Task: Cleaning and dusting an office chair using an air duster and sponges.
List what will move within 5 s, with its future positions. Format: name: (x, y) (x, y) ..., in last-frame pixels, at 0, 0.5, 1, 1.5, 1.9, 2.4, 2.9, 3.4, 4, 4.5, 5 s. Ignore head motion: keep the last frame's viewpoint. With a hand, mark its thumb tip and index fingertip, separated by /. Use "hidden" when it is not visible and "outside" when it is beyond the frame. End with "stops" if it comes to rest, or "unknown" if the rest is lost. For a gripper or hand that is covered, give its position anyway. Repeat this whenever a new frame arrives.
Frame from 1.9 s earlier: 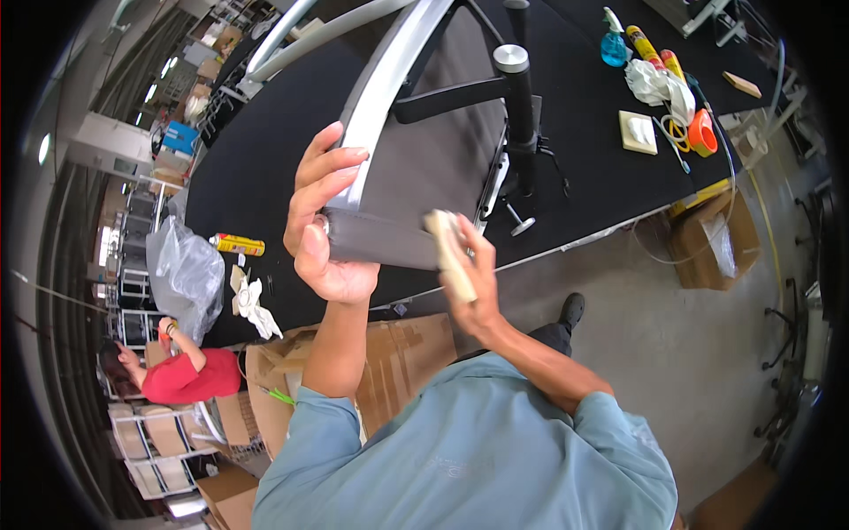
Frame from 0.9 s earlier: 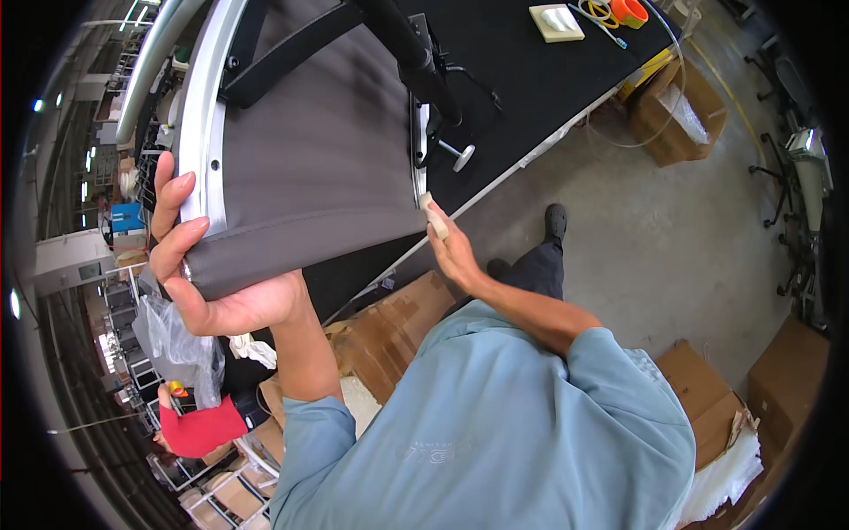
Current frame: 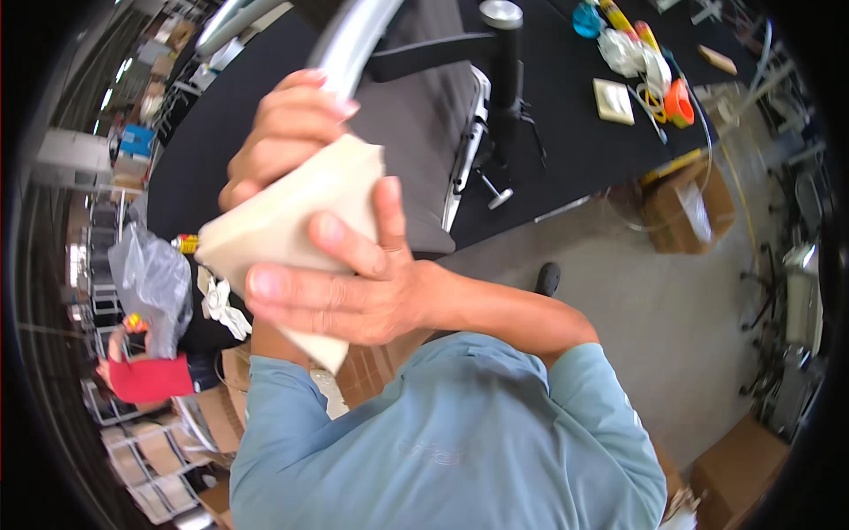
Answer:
gray office chair with metal armrests: (405, 86) (325, 99) (331, 150) (327, 141) (306, 79) (338, 105) (326, 80) (406, 42) (392, 79) (376, 119) (448, 128)
beige square sponge: (299, 238) (451, 263) (448, 257) (432, 249) (441, 242) (466, 258) (453, 242) (492, 247) (591, 63) stops
left hand: (260, 188)/(337, 161) (323, 250)/(349, 165) (359, 210)/(353, 143) (327, 239)/(365, 145) (280, 150)/(377, 137) (380, 194)/(391, 126) (334, 226)/(378, 136) (360, 215)/(335, 142) (291, 334)/(267, 297) (193, 304)/(200, 299) (180, 281)/(198, 248)
right hand: (305, 291)/(263, 282) (456, 280)/(437, 259) (436, 255)/(442, 218) (456, 241)/(440, 238) (523, 284)/(487, 197) (474, 279)/(461, 254) (437, 255)/(437, 210) (500, 261)/(491, 235) (602, 66)/(616, 59) outside outside

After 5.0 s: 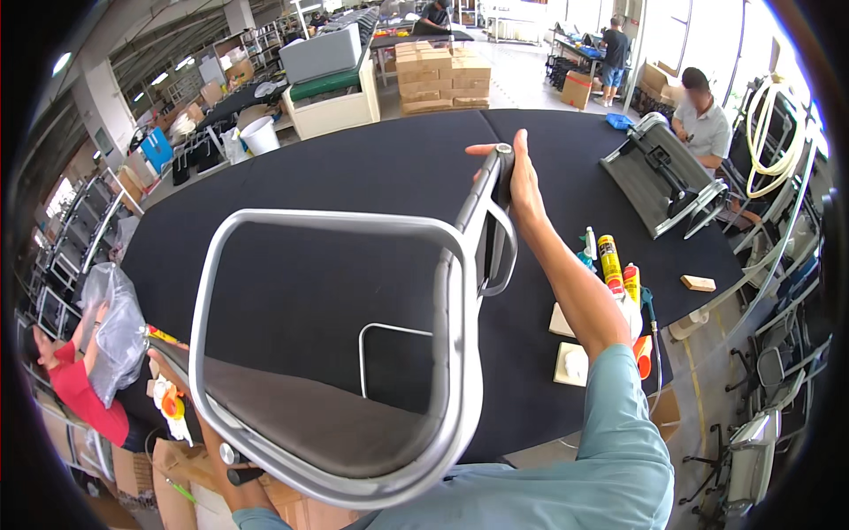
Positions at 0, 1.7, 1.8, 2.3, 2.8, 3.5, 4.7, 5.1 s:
gray office chair with metal armrests: (398, 424) (373, 354) (375, 360) (375, 356) (372, 359) (350, 353) (335, 372) (347, 357)
beige square sponge: (564, 319) (564, 319) (569, 320) (606, 332) (582, 389) (540, 390) (423, 327) (420, 313)
left hand: (147, 400)/(167, 378) (217, 436)/(189, 400) (215, 431)/(187, 396) (211, 431)/(181, 396) (206, 426)/(177, 391) (182, 357)/(165, 317) (174, 423)/(183, 402) (178, 429)/(184, 414)
right hand: (524, 131)/(472, 154) (570, 334)/(578, 330) (575, 326)/(593, 314) (608, 346)/(613, 328) (588, 407)/(576, 390) (553, 390)/(546, 382) (438, 342)/(417, 330) (431, 329)/(412, 316)

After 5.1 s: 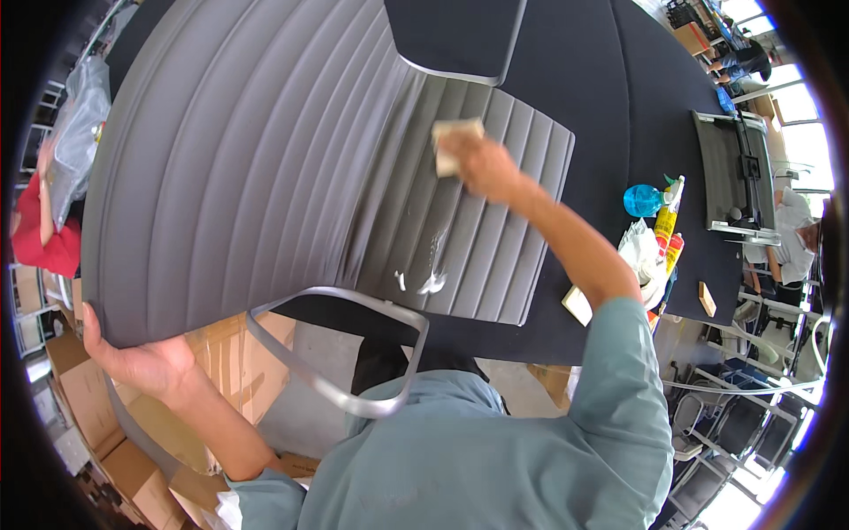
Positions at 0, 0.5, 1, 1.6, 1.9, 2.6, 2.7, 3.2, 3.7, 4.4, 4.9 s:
gray office chair with metal armrests: (345, 179) (352, 167) (346, 189) (343, 193) (351, 179) (355, 165) (355, 160) (357, 161) (356, 160) (352, 175) (345, 197)
beige square sponge: (458, 146) (496, 107) (424, 163) (450, 287) (484, 203) (529, 153) (575, 113) (554, 119) (532, 202) (460, 82) (409, 293)
right hand: (459, 169)/(443, 144) (487, 126)/(485, 96) (420, 181)/(411, 167) (468, 299)/(436, 284) (484, 229)/(476, 202) (527, 175)/(522, 147) (579, 128)/(580, 105) (555, 132)/(558, 107) (531, 229)/(526, 193) (453, 91)/(451, 67) (422, 313)/(404, 306)

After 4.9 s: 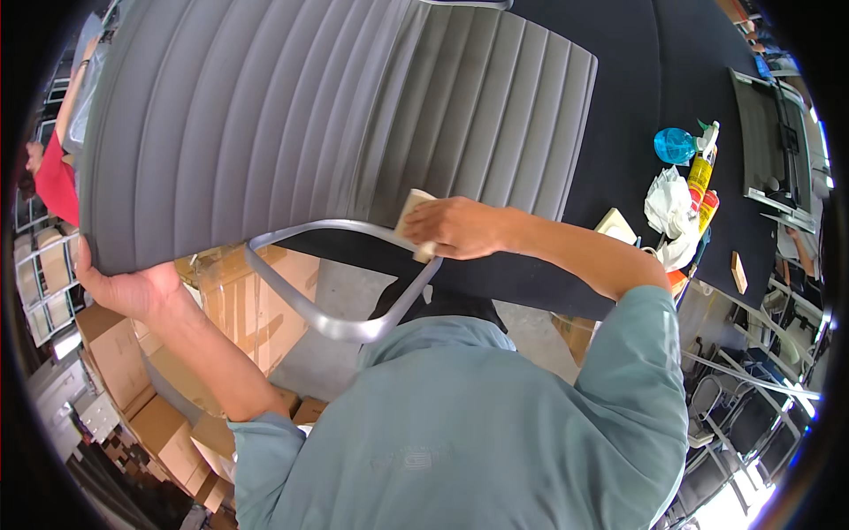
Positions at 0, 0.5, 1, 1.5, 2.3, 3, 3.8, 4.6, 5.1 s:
gray office chair with metal armrests: (345, 119) (337, 134) (347, 119) (367, 100) (364, 93) (363, 99) (342, 98) (341, 93) (329, 103)
beige square sponge: (418, 223) (446, 222) (491, 243) (610, 119) (583, 103) (553, 139) (436, 197) outside (413, 63)
left hand: (79, 242)/(87, 206) (88, 218)/(99, 186) (88, 219)/(101, 184) (80, 235)/(95, 196) (85, 246)/(97, 212) (81, 250)/(91, 212) (91, 267)/(100, 234) (89, 281)/(102, 243) (88, 294)/(97, 250)
right hand: (431, 244)/(413, 237) (464, 252)/(435, 239) (499, 267)/(473, 242) (612, 142)/(619, 110) (575, 125)/(587, 99) (547, 163)/(543, 131) (456, 211)/(429, 196) (409, 3)/(412, 3) (432, 80)/(407, 60)

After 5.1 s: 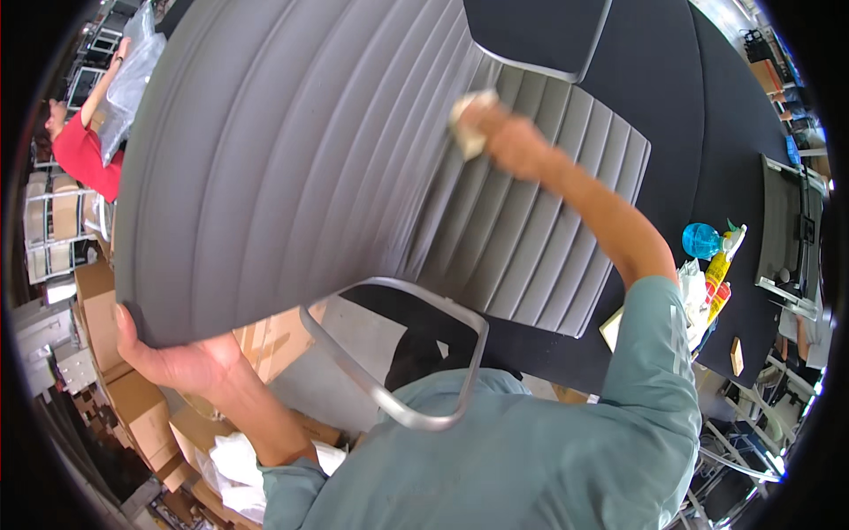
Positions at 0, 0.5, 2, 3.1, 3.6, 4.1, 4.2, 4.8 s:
gray office chair with metal armrests: (398, 166) (385, 193) (378, 199) (386, 195) (415, 159) (406, 143) (416, 144) (413, 159)
beige square sponge: (472, 122) (424, 298) (490, 127) (534, 232) (509, 102) (457, 66) (488, 33) (411, 275)
left hand: (112, 314)/(125, 264) (115, 314)/(126, 266) (118, 316)/(131, 267) (119, 314)/(126, 279) (122, 320)/(136, 268) (132, 321)/(145, 272) (129, 308)/(144, 259) (130, 317)/(141, 273)
right hand: (488, 142)/(467, 117) (441, 310)/(428, 304) (498, 149)/(488, 137) (530, 282)/(525, 273) (510, 122)/(497, 98) (449, 83)/(448, 66) (485, 36)/(478, 32) (427, 284)/(413, 280)

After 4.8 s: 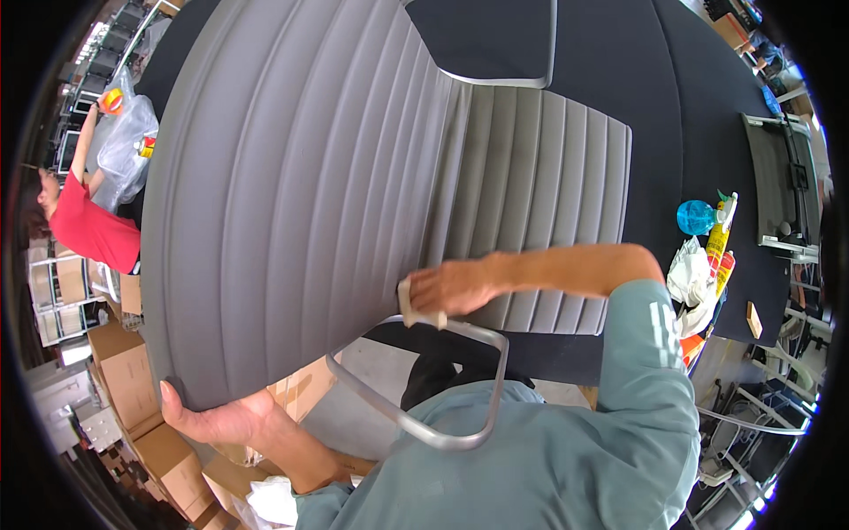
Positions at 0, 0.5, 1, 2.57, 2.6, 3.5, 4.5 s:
gray office chair with metal armrests: (398, 199) (403, 187) (401, 190) (385, 214) (388, 210) (410, 198) (421, 192)
beige square sponge: (418, 305) (463, 129) (445, 333) (489, 125) (480, 162) (464, 117) (534, 183)
left hand: (157, 384)/(161, 342) (156, 392)/(161, 345) (158, 384)/(163, 334) (152, 394)/(157, 348) (154, 399)/(159, 353) (147, 392)/(150, 343) (139, 379)/(145, 334)
right hand: (434, 311)/(420, 310) (469, 150)/(462, 140) (456, 334)/(449, 331) (503, 157)/(490, 147) (493, 191)/(479, 180) (476, 140)/(457, 122) (544, 206)/(528, 182)

